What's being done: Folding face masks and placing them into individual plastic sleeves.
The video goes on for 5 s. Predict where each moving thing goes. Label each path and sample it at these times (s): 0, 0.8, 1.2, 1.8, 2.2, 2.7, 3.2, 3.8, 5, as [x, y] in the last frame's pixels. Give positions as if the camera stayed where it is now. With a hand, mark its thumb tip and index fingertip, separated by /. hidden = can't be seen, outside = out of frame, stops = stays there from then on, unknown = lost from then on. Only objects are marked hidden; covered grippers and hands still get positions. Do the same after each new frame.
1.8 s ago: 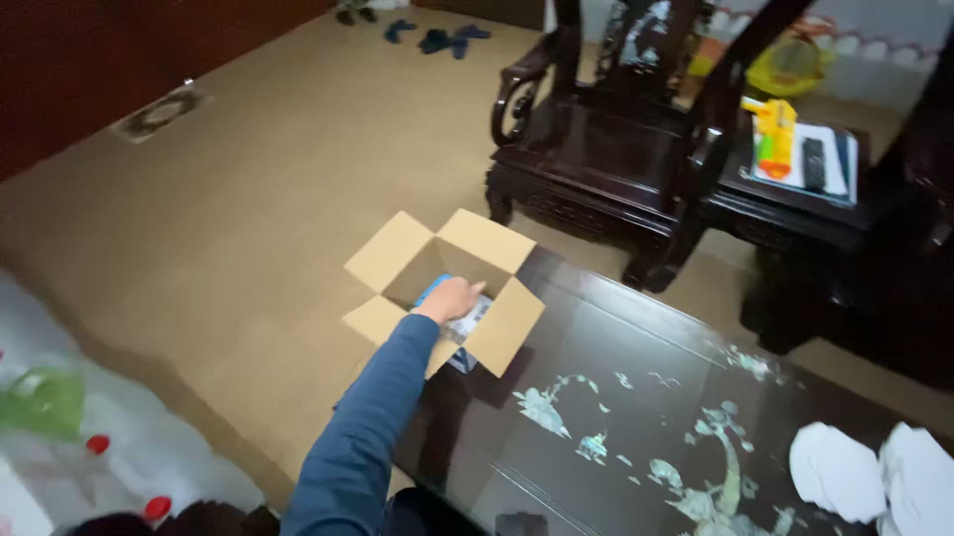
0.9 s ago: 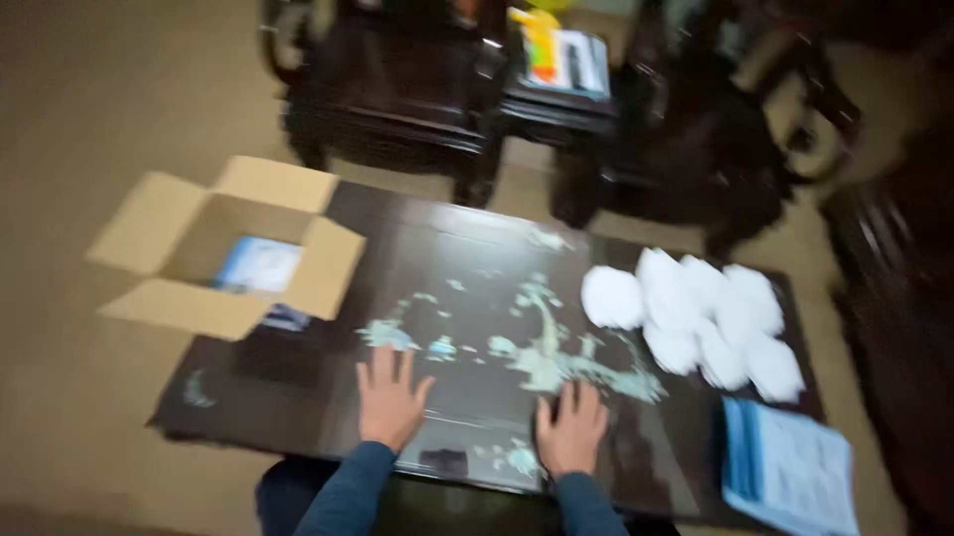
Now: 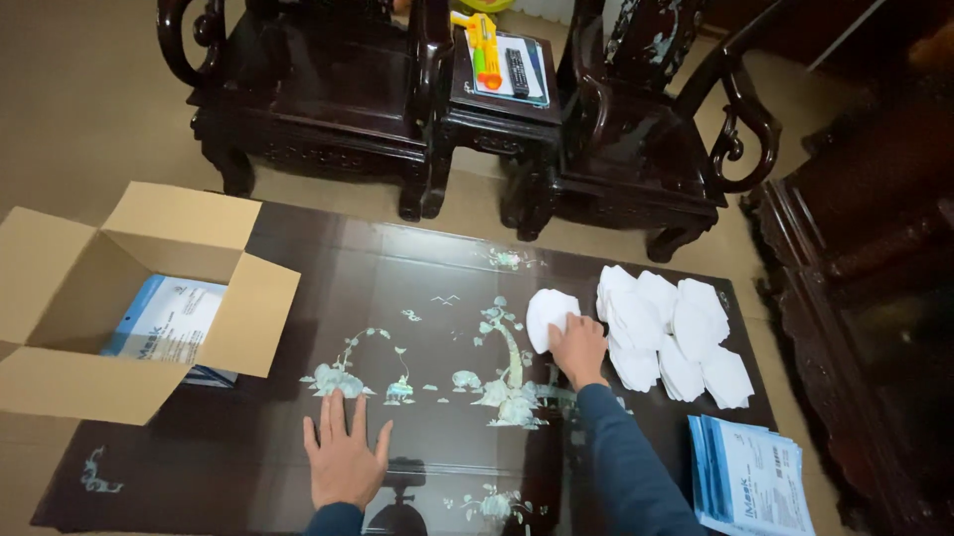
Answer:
stack of white face masks: [553, 319] [531, 334] [512, 349] [358, 436] [304, 419] stops
white face mask: hidden hidden hidden hidden hidden [308, 423] [445, 466] [440, 416] [448, 419]
left hand: [389, 427]/[360, 394] [387, 429]/[360, 397] [386, 431]/[356, 398] [353, 438]/[337, 434] [294, 421]/[252, 396] [320, 439]/[287, 412] [431, 452]/[426, 446] [447, 457]/[435, 419] [439, 430]/[409, 397]
right hand: [554, 326]/[569, 319] [533, 339]/[560, 334] [515, 350]/[539, 347] [372, 434]/[408, 393] [511, 456]/[537, 421] [515, 458]/[540, 423] [468, 484]/[471, 445] [456, 461]/[458, 426] [466, 439]/[483, 405]

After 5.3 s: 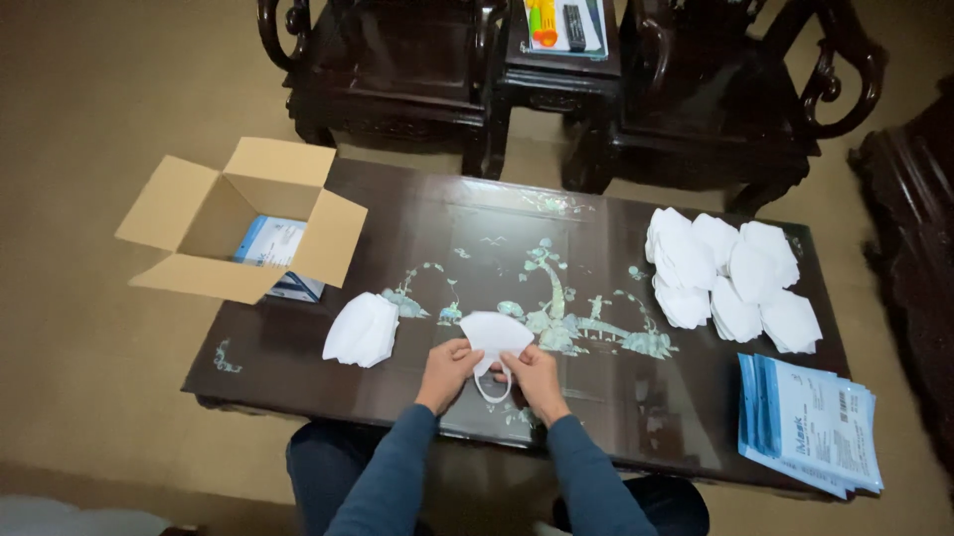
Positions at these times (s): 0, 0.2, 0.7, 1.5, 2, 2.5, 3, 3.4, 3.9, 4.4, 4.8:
white face mask: [495, 337] [492, 336] [487, 328] [482, 364] [489, 359] [486, 350] [490, 357] [492, 361] [477, 357] [495, 352] [496, 354]
blue and white plastic mask sleeve: [817, 423] [817, 423] [817, 423] [817, 423] [817, 423] [817, 423] [822, 417] [797, 333] [539, 336] [548, 334] [550, 338]
left hand: [485, 349]/[477, 340] [478, 351]/[476, 347] [477, 340]/[478, 335] [469, 357]/[481, 344] [464, 332]/[475, 332] [499, 347]/[488, 346] [501, 349]/[493, 351] [493, 353]/[489, 352] [478, 349]/[477, 350] [502, 343]/[494, 347] [500, 348]/[491, 351]
right hand: [499, 353]/[503, 351] [502, 354]/[504, 354] [498, 352]/[499, 346] [508, 359]/[503, 349] [504, 351]/[507, 345] [613, 354]/[623, 352] [772, 426]/[791, 424] [800, 384]/[799, 370] [504, 370]/[513, 359] [525, 359]/[530, 353] [525, 370]/[529, 361]

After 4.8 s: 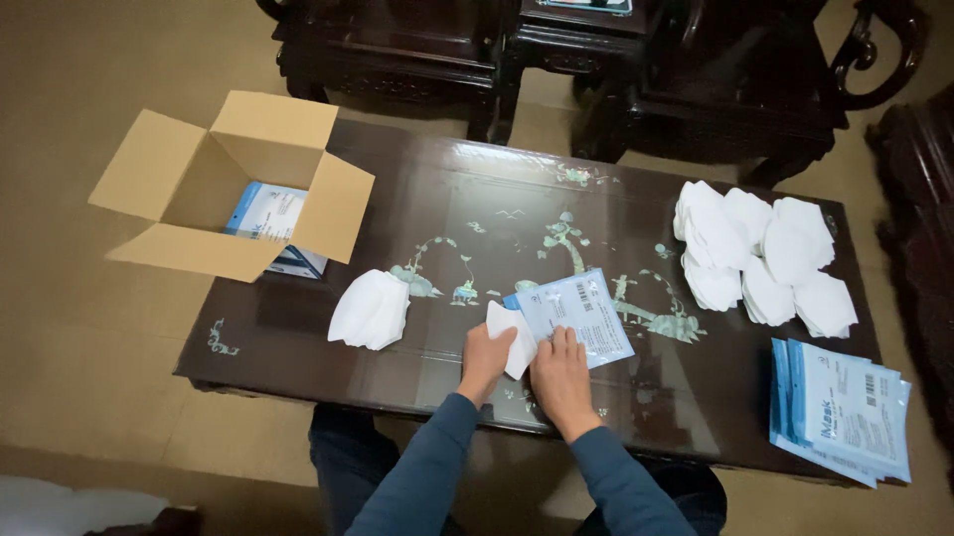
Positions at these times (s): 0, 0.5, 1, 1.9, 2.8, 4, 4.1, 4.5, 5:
white face mask: hidden hidden hidden hidden hidden [481, 319] [503, 327] [525, 319] [524, 321]
blue and white plastic mask sleeve: [572, 322] [571, 323] [536, 338] [556, 341] [663, 360] stops
left hand: [516, 332]/[506, 335] [525, 334]/[516, 337] [532, 337]/[536, 343] [536, 337]/[514, 322] [490, 340]/[482, 309] [463, 323]/[465, 319] [486, 330]/[486, 334] [509, 322]/[502, 321] [501, 322]/[497, 311]
right hand: [543, 355]/[547, 346] [540, 353]/[545, 356] [549, 353]/[561, 351] [535, 351]/[544, 327] [617, 359]/[623, 337] [519, 354]/[506, 341] [525, 355]/[514, 345] [551, 322]/[548, 328] [541, 336]/[562, 309]

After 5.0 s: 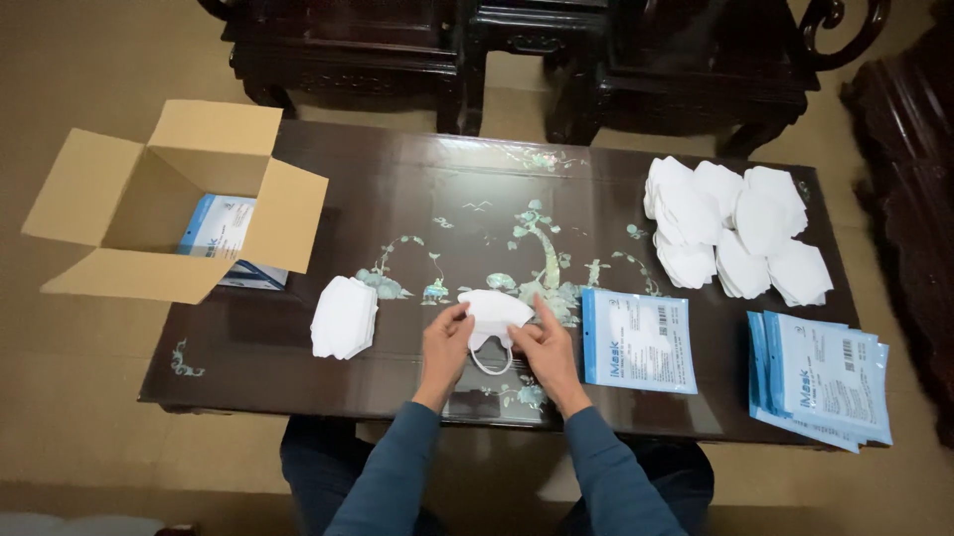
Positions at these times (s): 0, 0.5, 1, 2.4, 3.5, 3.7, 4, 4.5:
white face mask: [495, 316] [494, 319] [495, 323] [490, 353] [536, 350] [532, 347] hidden hidden
blue and white plastic mask sleeve: [638, 341] [638, 341] [638, 341] [638, 342] [583, 331] [572, 336] [552, 340] [521, 347]
left hand: [471, 319]/[468, 307] [493, 346]/[486, 329] [495, 351]/[493, 352] [489, 339]/[490, 341] [533, 342]/[540, 352] [529, 338]/[540, 348] [525, 329]/[547, 338] [520, 343]/[510, 341]
right hand: [514, 330]/[534, 300] [498, 347]/[500, 329] [506, 336]/[496, 335] [599, 355]/[615, 345] [561, 350]/[568, 357] [550, 357]/[555, 356] [532, 366]/[534, 371] [562, 346]/[575, 327]

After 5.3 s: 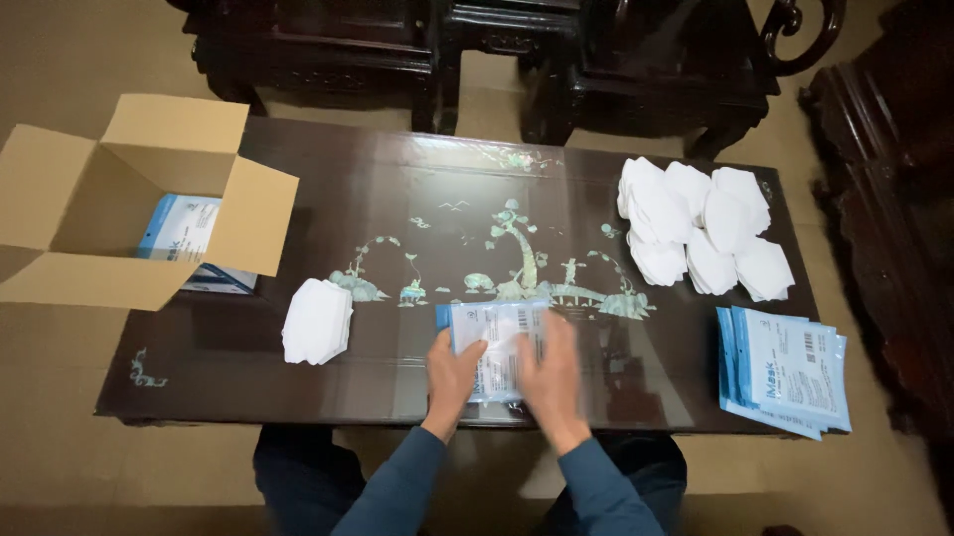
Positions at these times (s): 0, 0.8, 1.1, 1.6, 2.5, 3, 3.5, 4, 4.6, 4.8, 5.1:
white face mask: hidden hidden hidden hidden [312, 321] [421, 347] [474, 304] [470, 354] [462, 338] [455, 342] [463, 345]
blue and white plastic mask sleeve: [496, 348] [619, 346] stops
left hand: [487, 345]/[470, 341] [442, 336]/[420, 309] [437, 339]/[417, 307] [388, 321]/[387, 302] [314, 324]/[282, 304] [415, 332]/[415, 328] [467, 328]/[464, 329] [467, 347]/[466, 333] [461, 325]/[459, 325] [466, 325]/[461, 329] [472, 332]/[465, 335]
right hand: [514, 342]/[537, 316] [600, 345]/[611, 327] [557, 341]/[561, 314] [493, 346]/[502, 319] [492, 343]/[504, 318] [486, 330]/[485, 303] [485, 318]/[485, 329] [494, 337]/[489, 328] [483, 330]/[490, 325] [479, 336]/[488, 330] [574, 333]/[591, 325]

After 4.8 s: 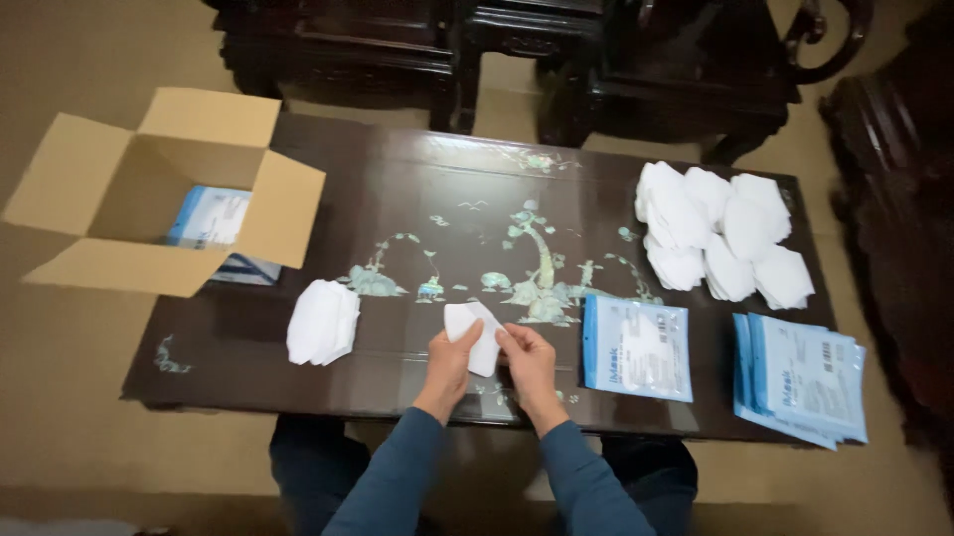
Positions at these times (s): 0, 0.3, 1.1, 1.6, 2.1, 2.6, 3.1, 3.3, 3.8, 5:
white face mask: [474, 337] [482, 340] [508, 355] [514, 349] hidden hidden hidden hidden hidden hidden
blue and white plastic mask sleeve: [637, 347] [640, 346] [578, 336] [564, 336] [550, 337] [533, 353] [523, 350] [523, 348] [531, 345] [659, 359]
left hand: [486, 320]/[479, 324] [492, 328]/[484, 330] [519, 341]/[514, 345] [526, 336]/[526, 347] [529, 326]/[544, 348] [519, 349]/[509, 348] [511, 343]/[502, 341] [509, 348]/[492, 327] [488, 337]/[487, 311] [448, 332]/[435, 307]
right hand: [498, 332]/[506, 326] [593, 332]/[611, 325] [547, 347]/[549, 350] [534, 351]/[538, 355] [521, 363]/[529, 373] [561, 337]/[569, 330] [543, 351]/[556, 339] [531, 343]/[554, 313] [521, 352]/[529, 327] [510, 343]/[524, 315]

